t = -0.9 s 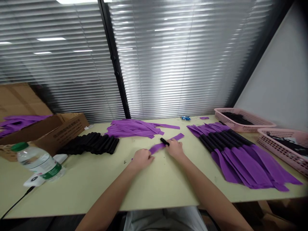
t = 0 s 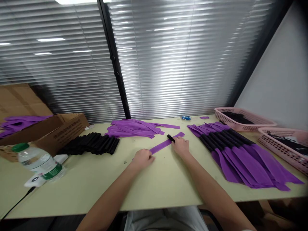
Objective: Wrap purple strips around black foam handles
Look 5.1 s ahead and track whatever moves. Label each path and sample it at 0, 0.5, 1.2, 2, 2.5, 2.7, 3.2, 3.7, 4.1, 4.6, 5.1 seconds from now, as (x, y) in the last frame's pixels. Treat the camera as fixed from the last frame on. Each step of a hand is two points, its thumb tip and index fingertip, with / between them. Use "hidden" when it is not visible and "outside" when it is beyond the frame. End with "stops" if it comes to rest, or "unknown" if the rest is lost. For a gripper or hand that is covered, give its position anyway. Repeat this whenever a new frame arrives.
black foam handle: (172, 139) (156, 147) (176, 136) (178, 137) (176, 136) (175, 136) (174, 135) (178, 131) (183, 129) (162, 143) (175, 137)
purple fabric strip: (160, 146) (160, 146) (161, 145) (161, 140) (170, 127) stops
purple fabric strip: hidden hidden hidden hidden hidden hidden (158, 144) (156, 151) stops
left hand: (154, 157)/(150, 160) (153, 157)/(150, 159) (152, 155)/(149, 156) (138, 140)/(137, 133) (141, 132)/(142, 131) (146, 128)/(147, 127) (160, 142)/(159, 145) (157, 149)/(154, 149) (160, 147)/(155, 149) stops
right hand: (174, 141)/(174, 141) (159, 149)/(158, 148) (177, 138)/(177, 137) (179, 139)/(179, 137) (178, 139)/(177, 136) (176, 138)/(176, 135) (175, 137)/(174, 134) (179, 131)/(178, 130) (183, 129)/(183, 127) (163, 145)/(161, 143) (176, 138)/(175, 137)

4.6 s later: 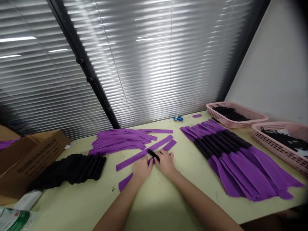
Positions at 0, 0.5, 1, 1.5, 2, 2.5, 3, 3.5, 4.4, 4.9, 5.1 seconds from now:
black foam handle: (154, 155) (168, 145) (175, 140) (162, 155) (171, 147) (158, 165) (156, 166) (149, 175) (150, 173) (154, 165) (164, 154)
purple fabric strip: (150, 162) (151, 162) (152, 164) (152, 164) (153, 164) (154, 162) (154, 163) (153, 166) (160, 158) (163, 155) (163, 155)
left hand: (151, 159)/(147, 161) (151, 160)/(148, 162) (150, 164)/(150, 160) (150, 163)/(151, 160) (150, 163)/(152, 158) (150, 166)/(157, 159) (152, 167)/(159, 165) (147, 172)/(152, 175) (147, 171)/(151, 172) (143, 171)/(150, 154) (144, 172)/(148, 151)
right hand: (156, 157)/(154, 155) (170, 146)/(168, 144) (175, 142)/(174, 138) (166, 156)/(162, 152) (172, 148)/(171, 145) (162, 156)/(159, 155) (167, 153)/(172, 145) (173, 147)/(176, 140) (160, 156)/(159, 156) (157, 166)/(158, 169) (165, 155)/(166, 158)

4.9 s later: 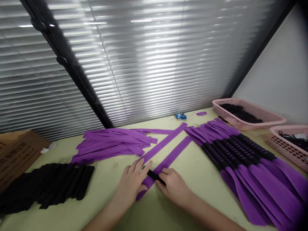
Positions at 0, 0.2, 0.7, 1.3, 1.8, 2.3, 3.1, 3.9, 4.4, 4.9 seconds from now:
black foam handle: (155, 177) (166, 162) (179, 150) (152, 184) (115, 162) (99, 159) (90, 150) (109, 136) (108, 135) (119, 135)
purple fabric strip: (166, 164) (166, 164) (166, 163) (168, 164) (166, 167) (164, 175) (166, 176) (154, 165) (151, 169) (146, 160)
left hand: (142, 184)/(150, 163) (142, 186)/(148, 159) (144, 188)/(146, 164) (148, 192)/(153, 179) (114, 168)/(120, 160) (105, 165)/(104, 158) (94, 152)/(106, 139) (117, 133)/(122, 120) (116, 136)/(121, 119) (127, 136)/(133, 121)
right hand: (159, 179)/(160, 182) (169, 164)/(169, 167) (181, 154)/(183, 158) (152, 184)/(153, 186) (149, 198)/(144, 184) (149, 206)/(146, 188) (141, 196)/(141, 178) (126, 135)/(120, 124) (126, 138)/(118, 128) (130, 130)/(128, 134)

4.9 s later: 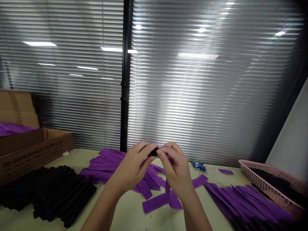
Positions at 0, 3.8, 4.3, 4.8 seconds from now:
black foam handle: (148, 153) (141, 152) (141, 153) (143, 152)
purple fabric strip: (168, 185) (157, 176) (165, 174) (167, 180)
left hand: (153, 156)/(162, 145) (149, 152)/(154, 147) (151, 154)/(155, 148) (153, 156)/(159, 148)
right hand: (160, 150)/(156, 154) (163, 171)/(168, 151) (158, 157)/(156, 157) (158, 153)/(155, 158)

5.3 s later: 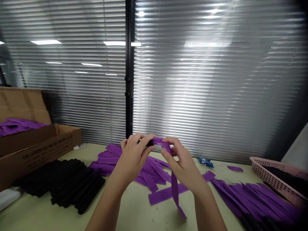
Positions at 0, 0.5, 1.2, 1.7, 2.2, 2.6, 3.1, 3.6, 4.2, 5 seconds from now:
black foam handle: (143, 143) (146, 145) (147, 147) (149, 148) (150, 148) (151, 150) (152, 150) (154, 151) (146, 146) (148, 154)
purple fabric strip: (174, 175) (179, 164) (183, 168) (183, 168) (185, 167) (184, 166) (184, 167) (183, 171) (180, 174) (184, 166)
left hand: (152, 146)/(156, 138) (155, 148)/(159, 141) (157, 149)/(162, 142) (159, 150)/(164, 144) (160, 152)/(164, 146) (161, 152)/(166, 146) (161, 152)/(167, 147) (164, 153)/(169, 145) (151, 151)/(157, 142) (154, 157)/(159, 157)
right hand: (163, 149)/(160, 141) (167, 150)/(163, 149) (169, 152)/(166, 150) (168, 154)/(166, 153) (168, 153)/(167, 154) (167, 153)/(166, 153) (167, 153)/(164, 154) (167, 151)/(165, 153) (165, 152)/(161, 146) (172, 158)/(162, 153)

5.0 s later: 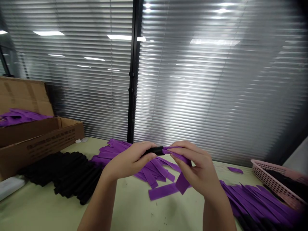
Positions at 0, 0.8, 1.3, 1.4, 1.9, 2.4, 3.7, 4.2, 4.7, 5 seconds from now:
purple fabric strip: (188, 164) (185, 167) (189, 164) (189, 163) (192, 162) (190, 162) (185, 158) (188, 160) stops
left hand: (157, 154)/(161, 154) (155, 152)/(159, 151) (156, 155)/(159, 151) (158, 155)/(160, 152) (160, 155)/(164, 150) (162, 155)/(166, 149) (155, 152)/(158, 146) (158, 153)/(161, 149) stops
right hand: (176, 156)/(166, 151) (172, 155)/(166, 148) (172, 154)/(168, 153) (173, 154)/(170, 153) (175, 154)/(174, 155) (172, 154)/(171, 156) (173, 151)/(167, 149) (175, 152)/(169, 151) stops

